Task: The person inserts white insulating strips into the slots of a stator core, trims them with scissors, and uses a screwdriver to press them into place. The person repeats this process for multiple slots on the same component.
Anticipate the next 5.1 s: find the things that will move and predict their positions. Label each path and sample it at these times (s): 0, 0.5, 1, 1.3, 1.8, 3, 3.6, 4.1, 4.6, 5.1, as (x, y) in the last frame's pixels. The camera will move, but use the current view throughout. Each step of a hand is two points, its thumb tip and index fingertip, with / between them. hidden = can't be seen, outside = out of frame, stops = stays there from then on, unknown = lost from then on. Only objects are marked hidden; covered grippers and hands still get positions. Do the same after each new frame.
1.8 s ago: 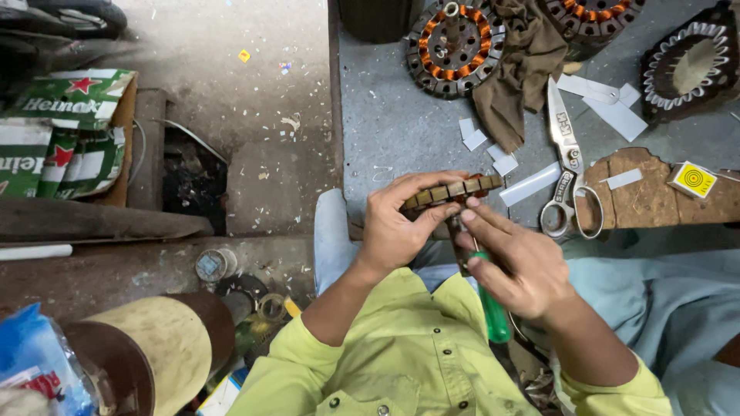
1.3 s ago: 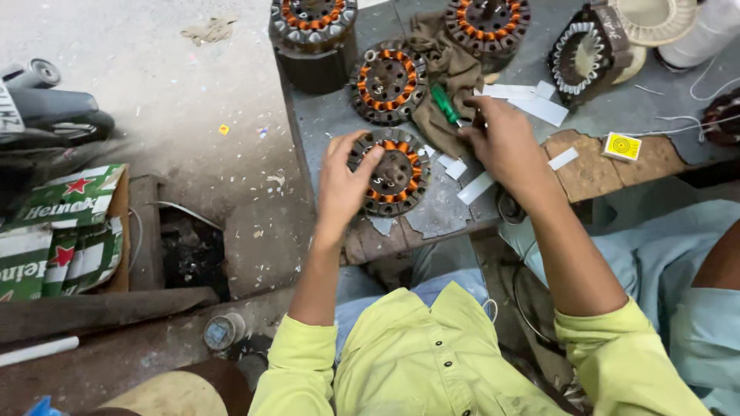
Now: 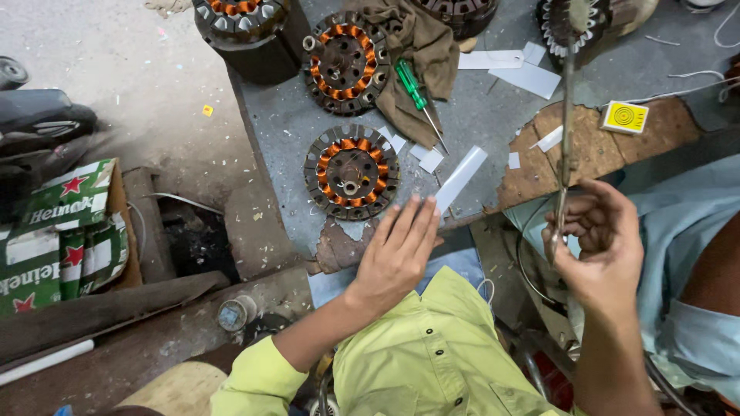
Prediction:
round copper-wound stator marked 5: (351, 172) (351, 172) (351, 172) (351, 172) (351, 172) (351, 172) (351, 172) (377, 199) (387, 212) (387, 213)
large steel scissors: (565, 156) (522, 285) (486, 265) (483, 252) (483, 258) (493, 134) stops
long white insulating strip: (460, 180) (462, 160) (490, 183) (479, 171) (474, 170) (469, 176) stops
small white insulation piece: hidden hidden hidden hidden hidden (433, 226) (485, 208) (443, 215) (409, 222) (399, 221)
left hand: (434, 244)/(433, 209) (421, 203)/(414, 185) (447, 206)/(440, 184) (448, 204)/(442, 182) (443, 201)/(434, 172) (423, 230)/(422, 210) (318, 133)/(307, 121) (361, 215)/(364, 181) (370, 234)/(374, 201) (391, 229)/(383, 199)
right hand: (547, 232)/(587, 183) (502, 326)/(523, 271) (483, 317)/(485, 257) (483, 311)/(485, 254) (487, 315)/(478, 253) (478, 210)/(473, 184) (493, 212)/(496, 195) (459, 220)/(457, 209) (419, 231)/(410, 227) (416, 233)/(400, 223)

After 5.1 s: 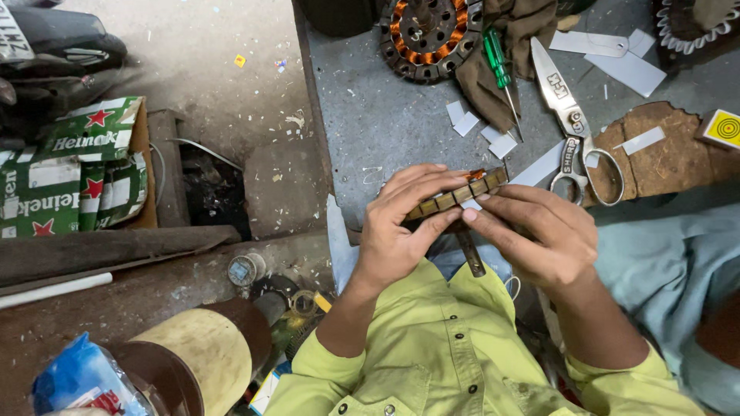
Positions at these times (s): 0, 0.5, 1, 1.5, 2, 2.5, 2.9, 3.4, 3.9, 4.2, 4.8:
round copper-wound stator marked 5: (456, 194) (457, 195) (456, 199) (455, 204) (456, 229) (415, 168) (422, 152) stops
left hand: (456, 211)/(455, 179) (454, 215)/(452, 177) (457, 224)/(456, 182) (467, 236)/(453, 178) (471, 259)/(455, 221) (401, 165)/(382, 134) (458, 187)/(466, 169) outside outside outside outside
right hand: (485, 219)/(473, 206) (479, 219)/(465, 204) (484, 229)/(466, 207) (470, 216)/(496, 168) (472, 240)/(480, 221) (512, 284)/(561, 274) outside (729, 310)/outside outside outside outside

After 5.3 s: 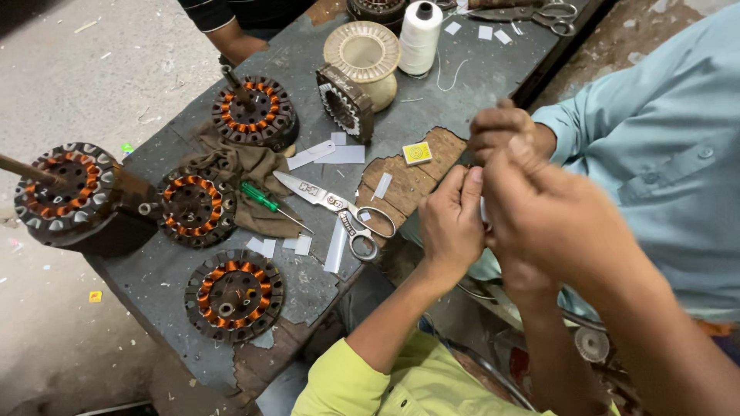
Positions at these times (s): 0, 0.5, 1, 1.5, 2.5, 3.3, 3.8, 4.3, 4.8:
small motor field stator tied with string: (487, 214) (488, 213) (491, 214) (485, 211) hidden (491, 200) (491, 188) stops
left hand: (475, 172)/(473, 197) (465, 170)/(474, 190) (471, 172)/(477, 193) (467, 171)/(470, 187) (485, 152)/(486, 158) (471, 153)/(474, 168) (474, 147)/(474, 167) stops
right hand: (578, 119)/(567, 131) (652, 192)/(646, 200) (545, 217)/(540, 217) (501, 181)/(498, 152) (464, 183)/(464, 142) (502, 148)/(505, 126) (511, 156)/(491, 133) (527, 174)/(517, 161) (518, 183)/(513, 171)

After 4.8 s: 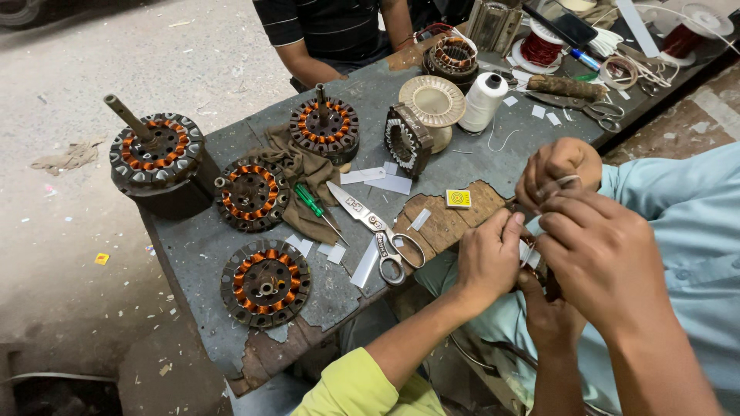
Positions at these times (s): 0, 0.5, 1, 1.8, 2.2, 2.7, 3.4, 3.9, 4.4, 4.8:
small motor field stator tied with string: (532, 255) (526, 250) (521, 246) (514, 256) (510, 260) (506, 260) (497, 262) (536, 281) (556, 278) hidden
left hand: (520, 212)/(515, 231) (520, 221)/(515, 225) (516, 214)/(515, 232) (523, 220)/(522, 227) (494, 215)/(506, 235) (464, 215)/(501, 225) (453, 241)/(482, 243) (538, 251)/(539, 243) (549, 252)/(549, 254) (529, 234)/(524, 245)
right hand: (557, 252)/(553, 241) (543, 198)/(543, 198) (527, 210)/(517, 212) (570, 225)/(540, 212) (496, 279)/(537, 239) (462, 333)/(475, 312) (554, 299)/(538, 290) (573, 304)/(558, 292) (604, 285)/(599, 270) (562, 267)/(572, 267)

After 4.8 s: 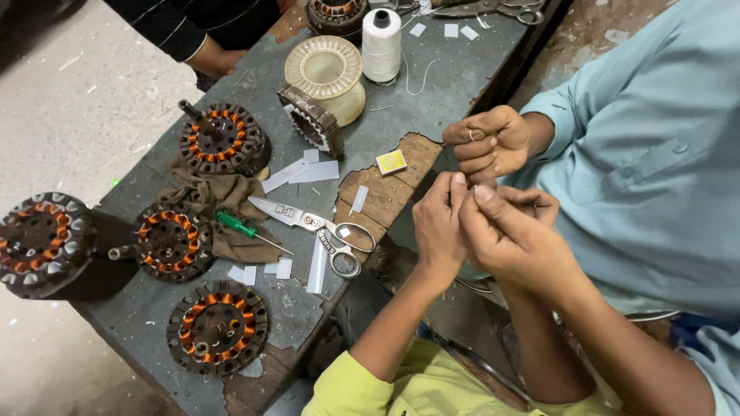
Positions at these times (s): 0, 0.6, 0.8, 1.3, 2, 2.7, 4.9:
left hand: (460, 174)/(462, 185) (472, 173)/(459, 169) (478, 171)/(458, 171) (478, 158)/(463, 168) (461, 149)/(458, 171) (466, 149)/(460, 171) (345, 313)/(337, 300)
right hand: (505, 194)/(515, 190) (459, 147)/(465, 143) (460, 131)/(445, 144) (484, 124)/(486, 129) (481, 197)/(492, 166) (473, 180)/(473, 172) unknown

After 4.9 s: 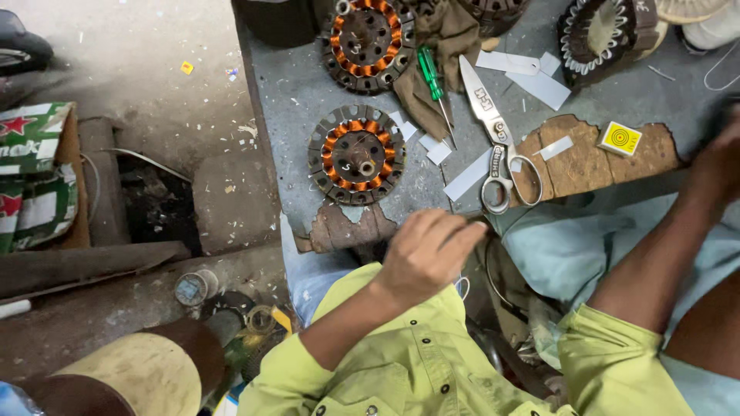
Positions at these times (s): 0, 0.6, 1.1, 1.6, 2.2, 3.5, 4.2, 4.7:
large steel scissors: (498, 134) (498, 134) (515, 155) (513, 289) (479, 259) (478, 251) (507, 119) (507, 119)
long white insulating strip: (468, 176) (468, 176) (482, 175) (510, 166) (496, 182) (474, 162) stops
small white insulation piece: hidden hidden hidden hidden hidden (465, 186) (441, 224) (439, 210)
left hand: (469, 243)/(477, 228) (456, 227)/(460, 188) (459, 212)/(470, 190) (468, 187)/(467, 166) (466, 193)/(460, 168) (460, 191)/(454, 159) (429, 226)/(437, 210) (308, 104)/(305, 84)

